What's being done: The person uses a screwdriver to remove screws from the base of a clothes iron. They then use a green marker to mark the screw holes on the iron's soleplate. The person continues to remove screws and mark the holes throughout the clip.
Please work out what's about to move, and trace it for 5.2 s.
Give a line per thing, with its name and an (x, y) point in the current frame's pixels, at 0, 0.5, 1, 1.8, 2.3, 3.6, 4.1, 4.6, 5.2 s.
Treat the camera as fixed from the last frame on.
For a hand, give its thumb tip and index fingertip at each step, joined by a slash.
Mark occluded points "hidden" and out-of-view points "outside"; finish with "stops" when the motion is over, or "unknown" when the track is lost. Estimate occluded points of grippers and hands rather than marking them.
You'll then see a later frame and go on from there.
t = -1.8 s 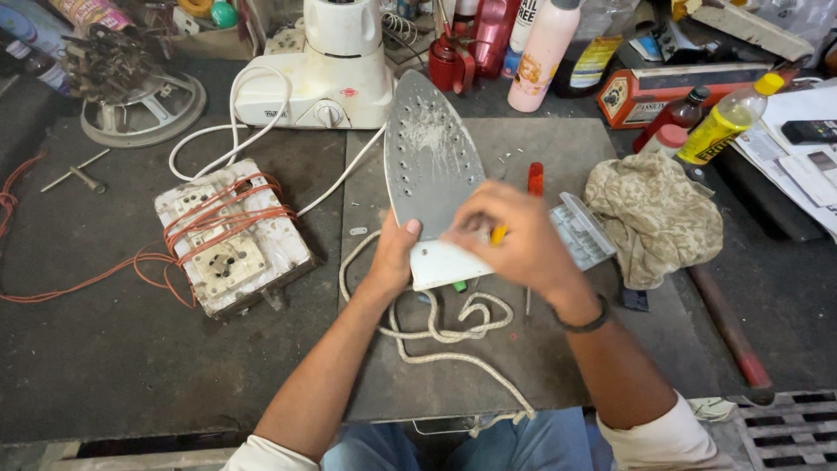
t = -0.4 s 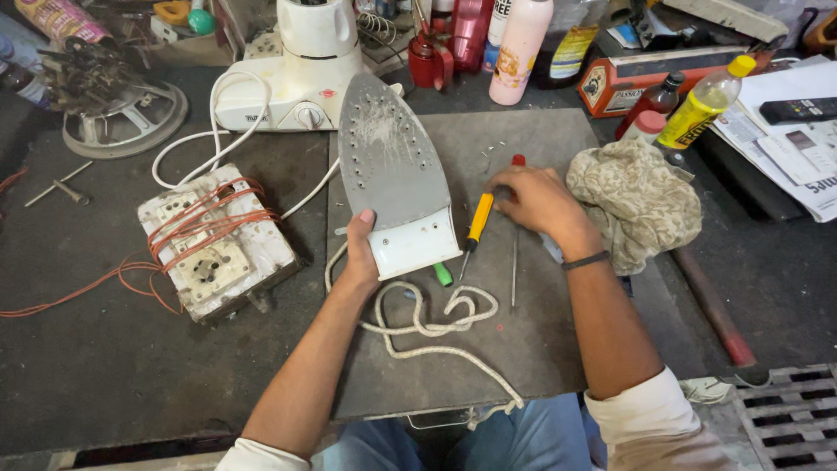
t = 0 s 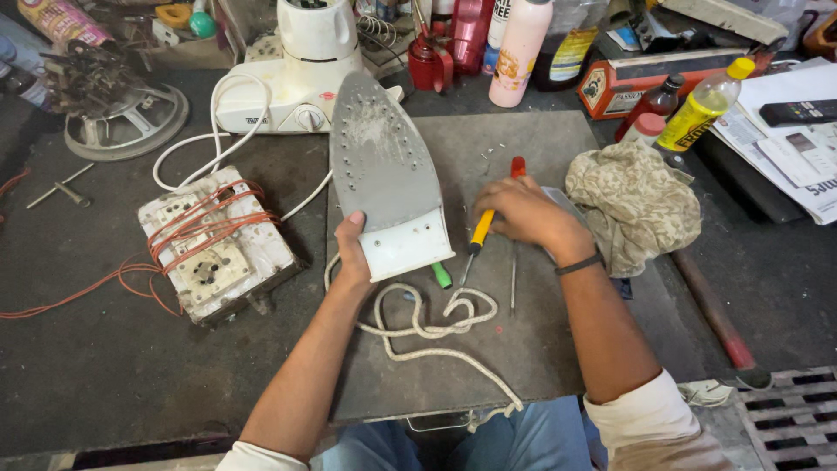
clothes iron with grey soleplate: (385, 175) (358, 169) (386, 172) (410, 174) (406, 172) (406, 170) (404, 175) stops
green-handled screwdriver: (438, 270) (438, 270) (465, 202) (521, 201) (434, 224) (406, 228) (378, 244) (392, 259) (385, 244)
left hand: (355, 216)/(383, 197) (328, 211)/(351, 188) (362, 222)/(376, 189) (386, 225)/(397, 193) (385, 225)/(400, 197) (384, 219)/(401, 194) (381, 216)/(402, 196) (378, 214)/(399, 195) (374, 213)/(396, 201)
right hand: (492, 233)/(477, 220) (447, 252)/(458, 233) (464, 212)/(462, 199) (542, 219)/(536, 189) (448, 231)/(445, 222) (399, 247)/(412, 225) (388, 268)/(367, 243) (385, 285)/(406, 249) (377, 277)/(381, 239)

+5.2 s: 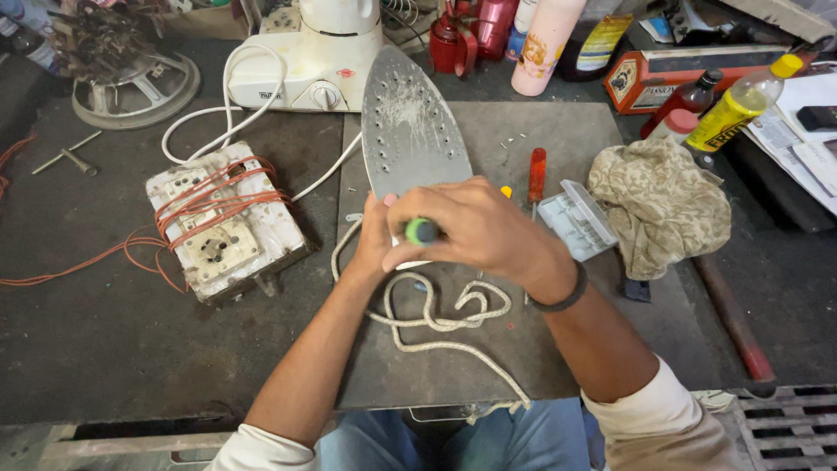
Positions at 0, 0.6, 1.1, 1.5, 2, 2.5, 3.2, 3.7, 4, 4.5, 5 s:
green-handled screwdriver: (417, 232) (413, 227) (401, 232) (415, 217) (423, 228) (425, 234) (510, 102) hidden hidden hidden hidden
long red-handled screwdriver: (535, 207) (535, 207) (535, 207) (535, 207) (535, 207) (535, 207) (535, 207) (535, 207) (535, 207) (534, 225) (526, 222)
left hand: (388, 196)/(411, 184) (388, 193)/(415, 183) (399, 198)/(413, 181) (387, 195)/(407, 181) (387, 193)/(411, 173) (383, 191)/(415, 175) (386, 196)/(406, 171) (396, 205)/(411, 175) stops
right hand: (394, 263)/(401, 223) (417, 249)/(403, 224) (398, 253)/(391, 223) (403, 245)/(404, 217) (400, 252)/(412, 222) (423, 251)/(409, 231) (495, 95)/(495, 85) (453, 179)/(452, 169) (472, 171)/(468, 159) (519, 178)/(550, 148) (514, 175)/(527, 169)

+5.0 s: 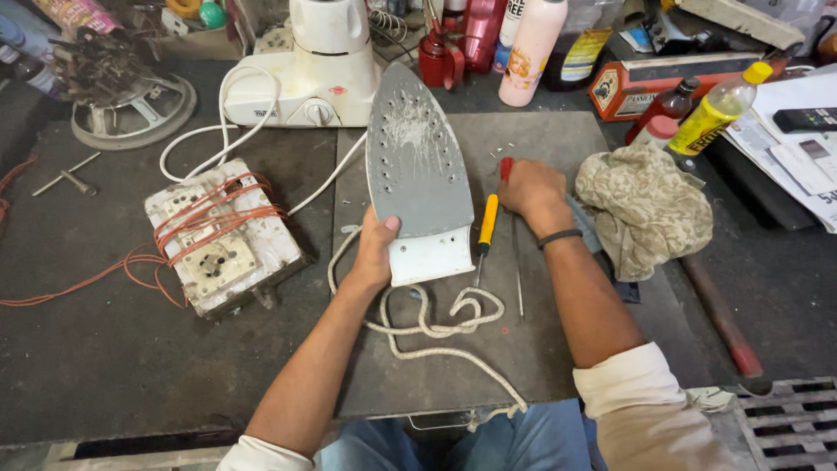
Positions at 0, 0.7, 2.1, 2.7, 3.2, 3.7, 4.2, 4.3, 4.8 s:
long red-handled screwdriver: (513, 230) (678, 159) (621, 204) (506, 223) (498, 228) (485, 245) stops
right hand: (505, 186)/(517, 180) (741, 170)/(822, 87) (654, 196)/(735, 126) (492, 161)/(508, 144) (471, 191)/(478, 171) (463, 231)/(459, 211) (466, 218)/(463, 207) (469, 206)/(460, 196) (492, 176)/(491, 132)

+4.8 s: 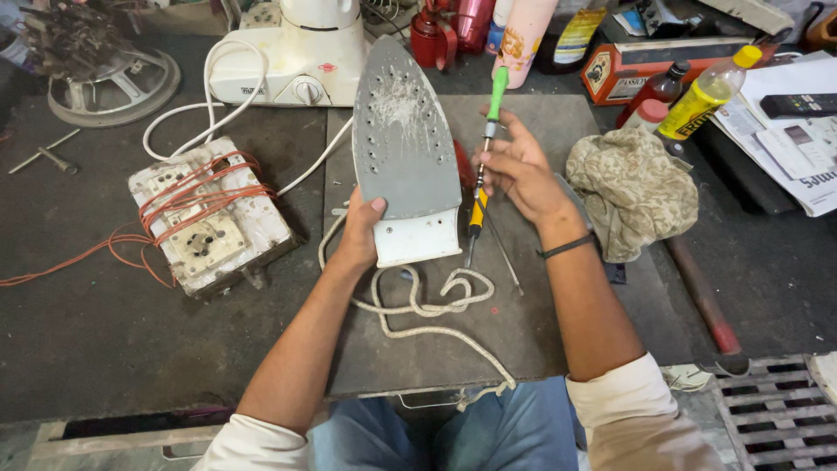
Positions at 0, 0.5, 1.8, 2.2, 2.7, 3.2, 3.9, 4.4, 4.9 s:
green-handled screwdriver: (489, 131) (461, 151) (451, 190) (447, 201) (430, 221) (436, 220) (421, 215) (428, 206) (412, 220)
right hand: (485, 156)/(486, 111) (458, 171)/(443, 160) (433, 216)/(428, 206) (421, 230)/(423, 217) (409, 247)/(410, 220) (396, 245)/(428, 215) (412, 230)/(402, 213) (396, 236)/(411, 167) (409, 243)/(401, 199)

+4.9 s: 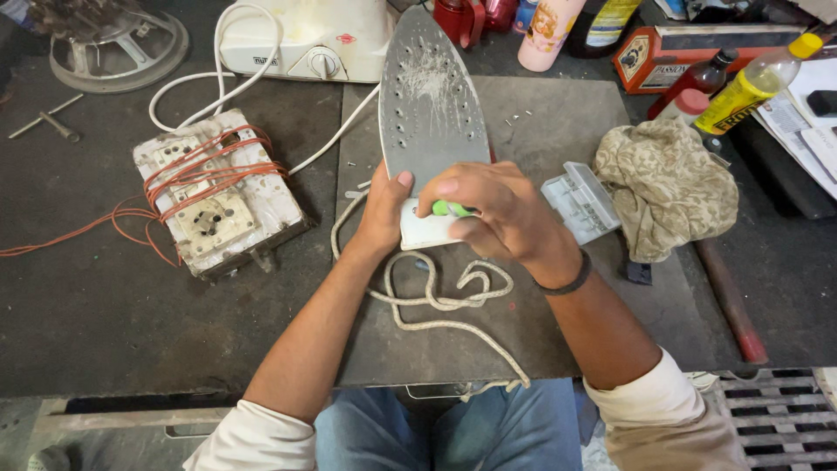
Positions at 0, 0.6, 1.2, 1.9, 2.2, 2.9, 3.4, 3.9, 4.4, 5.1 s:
green-handled screwdriver: (445, 208) (441, 204) (450, 217) (442, 214) (445, 211) (452, 206) (463, 222) (448, 227) (445, 222) (444, 205)
left hand: (404, 175)/(422, 147) (404, 176)/(424, 150) (399, 172)/(423, 145) (400, 173)/(428, 147) (400, 170)/(427, 145) (407, 170)/(422, 144) (401, 169)/(423, 146) (397, 169)/(426, 149) stops
right hand: (437, 233)/(435, 184) (428, 230)/(432, 185) (435, 242)/(429, 203) (433, 265)/(430, 222) (454, 255)/(404, 235) (431, 271)/(428, 228) (444, 269)/(441, 246) (448, 258)/(405, 243) (444, 254)/(403, 243) (429, 254)/(418, 220)

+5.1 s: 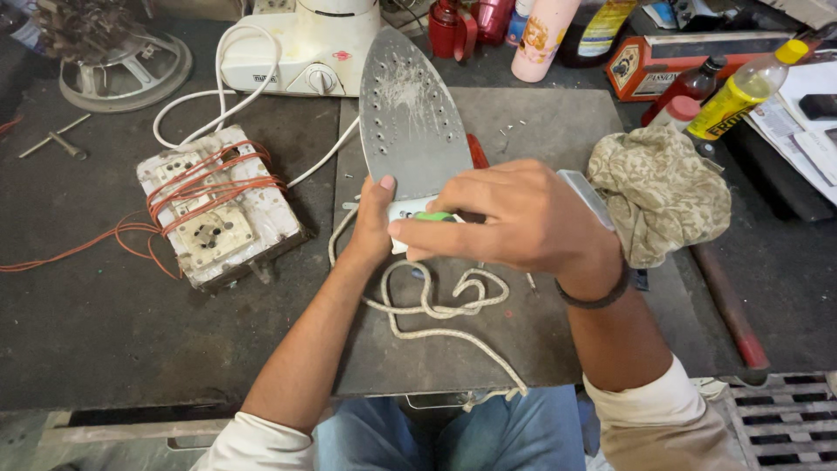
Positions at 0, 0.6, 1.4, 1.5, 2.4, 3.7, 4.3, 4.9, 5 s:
green-handled screwdriver: (432, 217) (433, 231) (444, 210) (445, 208) hidden (445, 236) hidden hidden hidden
right hand: (418, 264)/(405, 231) (425, 270)/(432, 223) (454, 227)/(407, 220) (453, 225)/(411, 218) (447, 240)/(397, 215) (399, 263)/(410, 228) (438, 264)/(417, 242) (432, 263)/(399, 238) (450, 251)/(405, 233)

